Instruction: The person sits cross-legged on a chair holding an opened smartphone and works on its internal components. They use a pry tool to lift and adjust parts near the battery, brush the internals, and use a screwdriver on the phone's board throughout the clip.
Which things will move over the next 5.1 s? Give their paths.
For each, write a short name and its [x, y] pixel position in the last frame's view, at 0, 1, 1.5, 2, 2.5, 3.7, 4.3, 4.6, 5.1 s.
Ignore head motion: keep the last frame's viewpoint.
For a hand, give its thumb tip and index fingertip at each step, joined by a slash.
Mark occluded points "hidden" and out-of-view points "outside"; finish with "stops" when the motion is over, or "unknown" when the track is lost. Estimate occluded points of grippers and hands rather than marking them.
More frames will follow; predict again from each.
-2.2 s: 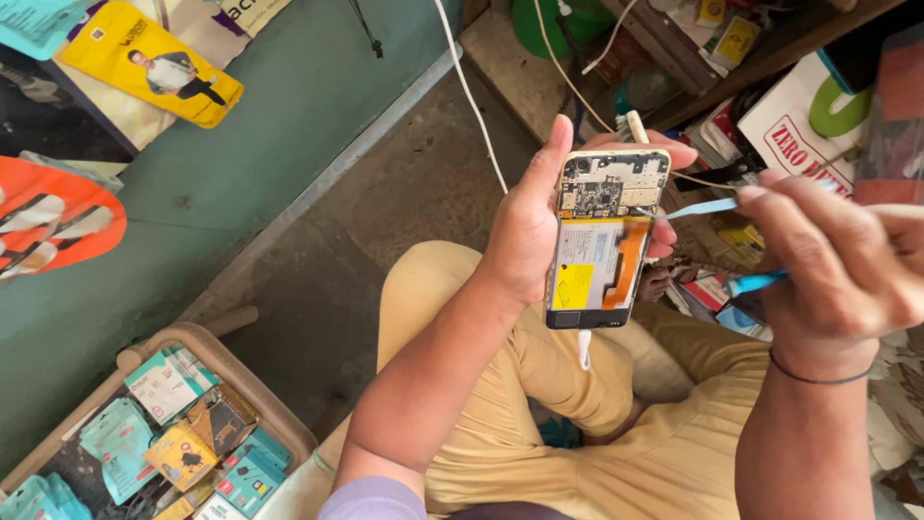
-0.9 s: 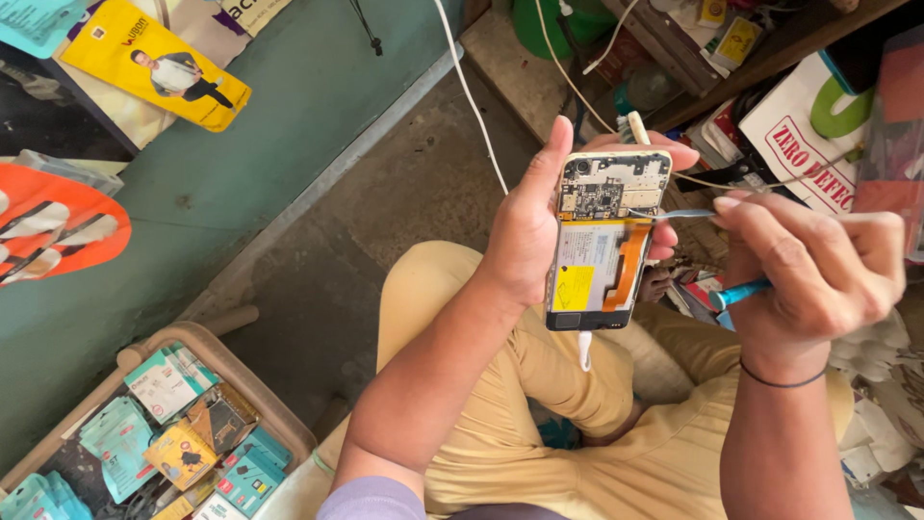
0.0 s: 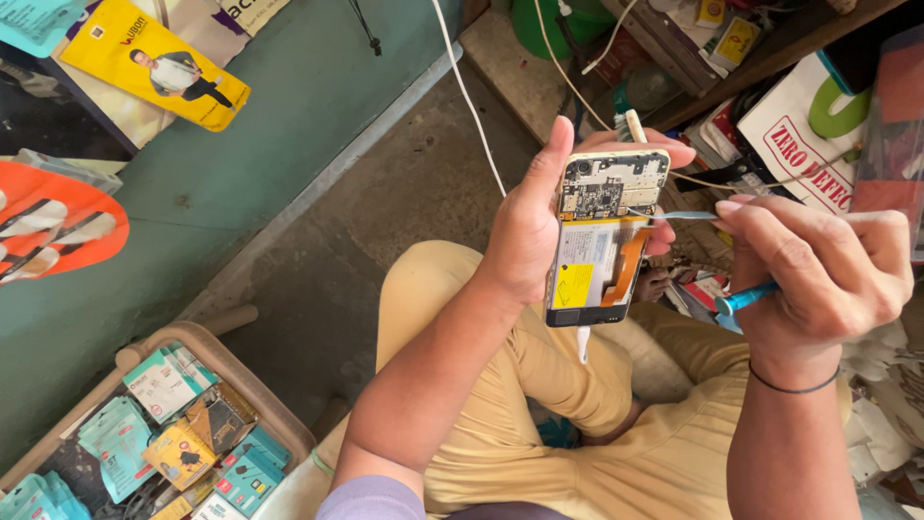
curved metal tweezers: [716, 217] [668, 256] [654, 261] [650, 266] [655, 263] [729, 237] [727, 241] [728, 241] [743, 237]
blue-handled screwdriver: [755, 295] [715, 352] [679, 363] [670, 372] [681, 370] [785, 325] [769, 327] [770, 326] [786, 321]
right hand: [744, 214]/[727, 215] [680, 257]/[683, 246] [666, 271]/[669, 251] [663, 272]/[664, 262] [668, 279]/[672, 263] [738, 251]/[742, 235] [752, 253]/[743, 240] [747, 244]/[744, 236] [765, 250]/[758, 231]

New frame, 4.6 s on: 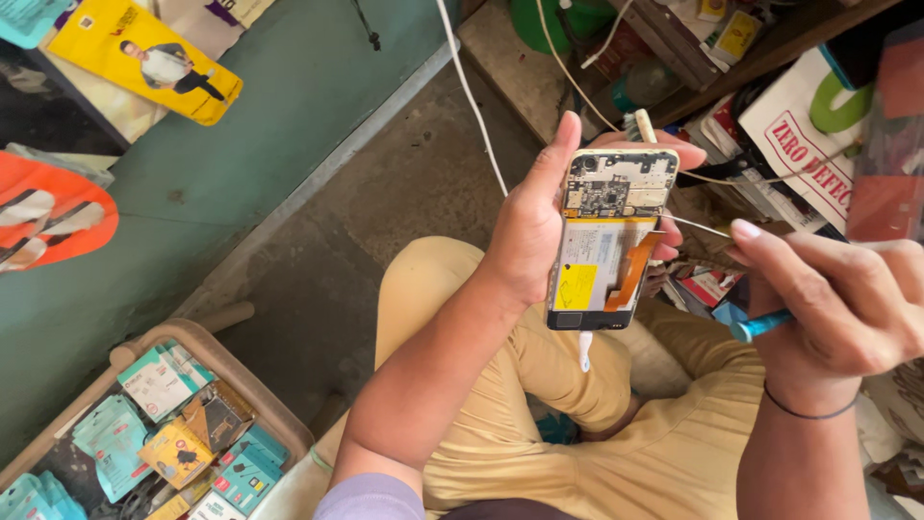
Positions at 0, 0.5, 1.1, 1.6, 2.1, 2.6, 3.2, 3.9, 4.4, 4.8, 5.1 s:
curved metal tweezers: [729, 237] [745, 233] [726, 249] [714, 264] [688, 272] [675, 267] [682, 266] [756, 227] [763, 226] [757, 220] [754, 217]
blue-handled screwdriver: [771, 322] [787, 318] [753, 335] [756, 366] [728, 367] [708, 364] [716, 362] [835, 305] [847, 320] [834, 308] [831, 304]
left hand: [561, 114]/[671, 151] [556, 114]/[667, 153] [549, 113]/[663, 152] [544, 117]/[659, 149] [540, 119]/[656, 148] [545, 120]/[659, 154] [544, 120]/[659, 152] [554, 126]/[667, 163] [557, 125]/[672, 162] stops
right hand: [748, 240]/[746, 231] [767, 246]/[760, 227] [721, 251]/[736, 244] [716, 272]/[738, 262] [692, 277]/[711, 267] [676, 276]/[698, 268] [681, 273]/[705, 265] [777, 237]/[791, 227] [784, 235]/[790, 228] [772, 231]/[781, 217] [774, 223]/[781, 215]

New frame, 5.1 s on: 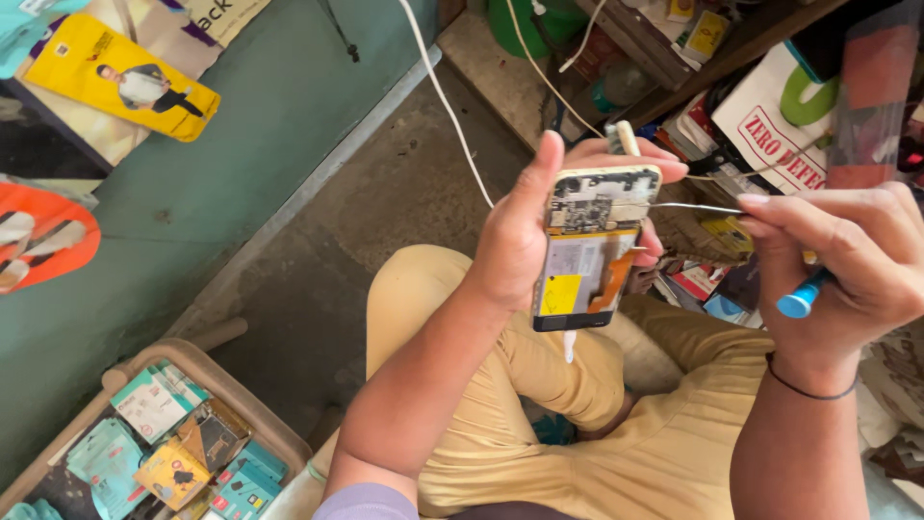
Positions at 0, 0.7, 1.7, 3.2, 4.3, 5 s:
opened smartphone: [592, 247] [588, 246] [580, 244] [569, 238] stops
curved metal tweezers: [731, 211] [710, 204] [705, 216] [661, 261] [649, 256] [648, 256]
blue-handled screwdriver: [808, 292] [785, 281] [760, 293] [712, 358] [685, 358] [678, 359]
white toothbrush: [632, 150] [628, 148] [618, 145] [605, 135] stops
left hand: [538, 131]/[649, 163] [534, 130]/[644, 162] [522, 127]/[631, 156] [504, 119]/[630, 153] [501, 122]/[622, 149] [504, 121]/[620, 142]
right hand: [749, 215]/[756, 207] [730, 207]/[738, 196] [713, 215]/[725, 210] [663, 276]/[678, 256] [653, 270]/[668, 252] [654, 272]/[668, 255]

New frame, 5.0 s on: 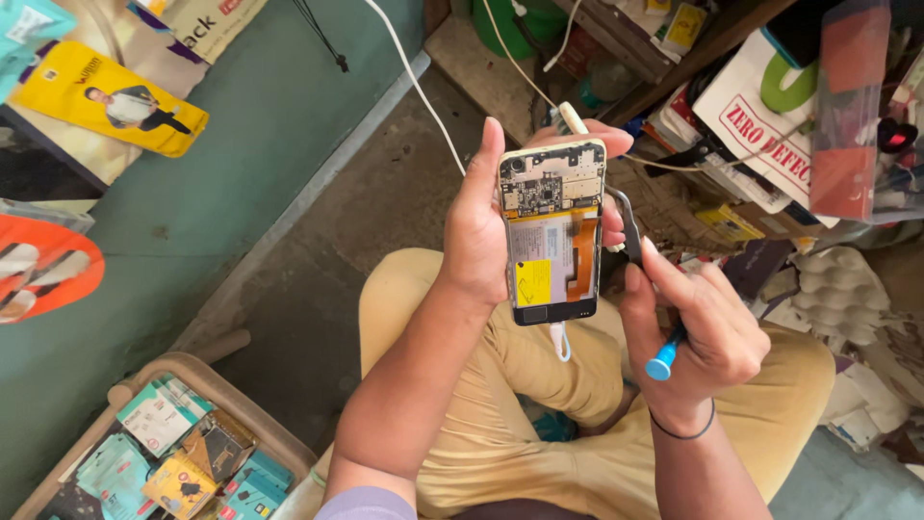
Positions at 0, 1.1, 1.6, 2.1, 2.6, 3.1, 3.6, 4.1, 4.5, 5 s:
opened smartphone: [553, 233] [555, 231] [563, 234] [569, 238] [570, 238] [577, 242] [584, 250] [579, 247] [571, 236] [556, 214]
curved metal tweezers: [634, 248] [641, 254] [661, 237] [663, 235] [667, 229] [686, 239] [723, 256] [719, 245] [784, 227] [617, 209]
blue-handled screwdriver: [668, 350] [690, 356] [712, 327] [705, 317] [709, 311] [737, 329] [784, 337] [812, 316] [846, 295] [654, 279]
white toothbrush: [579, 129] [581, 128] [590, 133] [600, 138] [599, 136] [607, 141] [620, 151] [613, 148] [598, 137] [560, 115]
left hand: [483, 122]/[600, 137] [484, 121]/[598, 143] [494, 121]/[607, 142] [505, 126]/[611, 147] [504, 123]/[615, 144] [515, 129]/[621, 154] [530, 136]/[635, 164] [518, 133]/[628, 163] [507, 128]/[614, 149] [487, 114]/[586, 118]
right hand: [641, 265]/[653, 247] [649, 272]/[664, 253] [672, 249]/[683, 233] [693, 251]/[679, 223] [683, 228]/[675, 218] [688, 257]/[710, 233] [754, 263]/[762, 260] [750, 254]/[779, 235] [778, 238]/[773, 216] [611, 205]/[611, 190]

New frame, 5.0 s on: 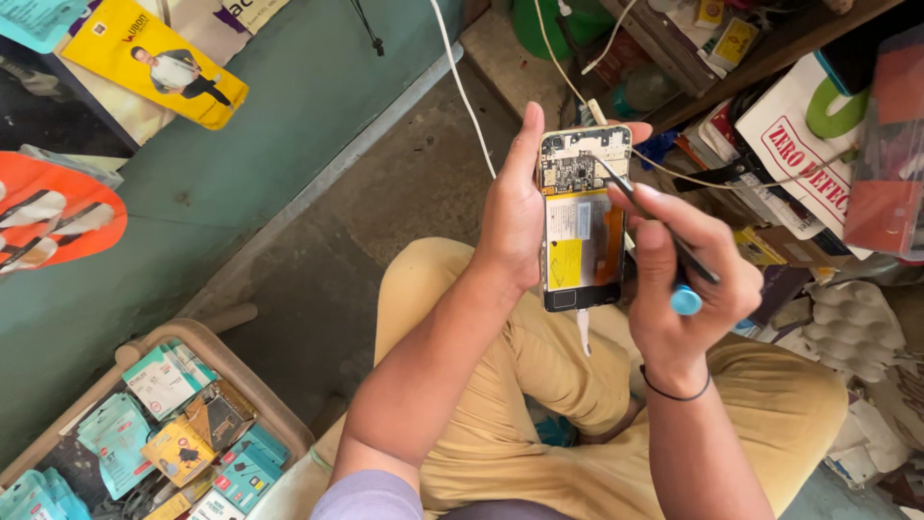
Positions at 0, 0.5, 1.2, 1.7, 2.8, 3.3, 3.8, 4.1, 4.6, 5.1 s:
curved metal tweezers: [653, 220] [644, 216] [603, 184] [610, 188] [652, 172] [653, 173] [653, 178] [653, 182] stops
blue-handled screwdriver: [683, 293] [668, 280] [642, 273] [646, 289] [710, 233] [710, 233] [709, 237] [707, 242] [703, 245] [706, 252]
left hand: [526, 111]/[627, 124] [529, 104]/[636, 121] [522, 97]/[630, 126] [527, 100]/[633, 128] [530, 108]/[637, 129] [531, 105]/[643, 127] stops
right hand: [646, 215]/[647, 199] [633, 208]/[632, 190] [620, 204]/[604, 185] [633, 219]/[617, 198] [668, 178]/[657, 163] [666, 181]/[656, 166] [666, 184]/[657, 167] [666, 188]/[657, 171] [664, 193]/[655, 175] [668, 201]/[657, 179]

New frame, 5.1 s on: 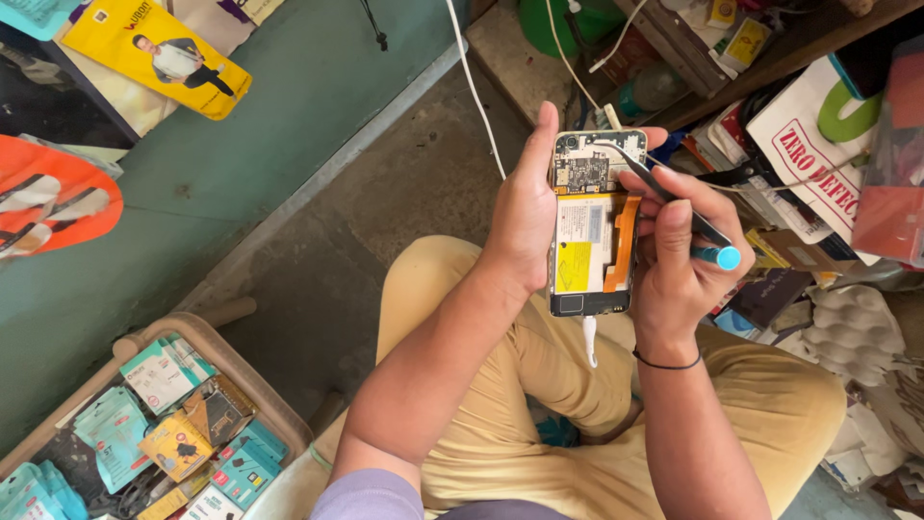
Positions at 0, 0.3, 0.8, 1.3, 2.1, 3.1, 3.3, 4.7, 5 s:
curved metal tweezers: [661, 191] [662, 192] [664, 191] [839, 150] hidden hidden hidden hidden hidden
blue-handled screwdriver: [715, 256] [714, 257] [716, 258] [861, 189] [781, 195] [672, 253] [669, 248] [739, 192] [731, 205]
white toothbrush: [614, 120] [616, 121] [619, 122] [637, 133] [720, 155] [642, 202] [642, 198] [698, 168] [652, 137]
right hand: [677, 203]/[666, 181] [678, 203]/[668, 183] [676, 206]/[668, 185] [873, 147]/[799, 148] [708, 165]/[738, 172] [686, 228]/[680, 206] [684, 217]/[676, 198] [691, 170]/[715, 168] [698, 192]/[689, 167]

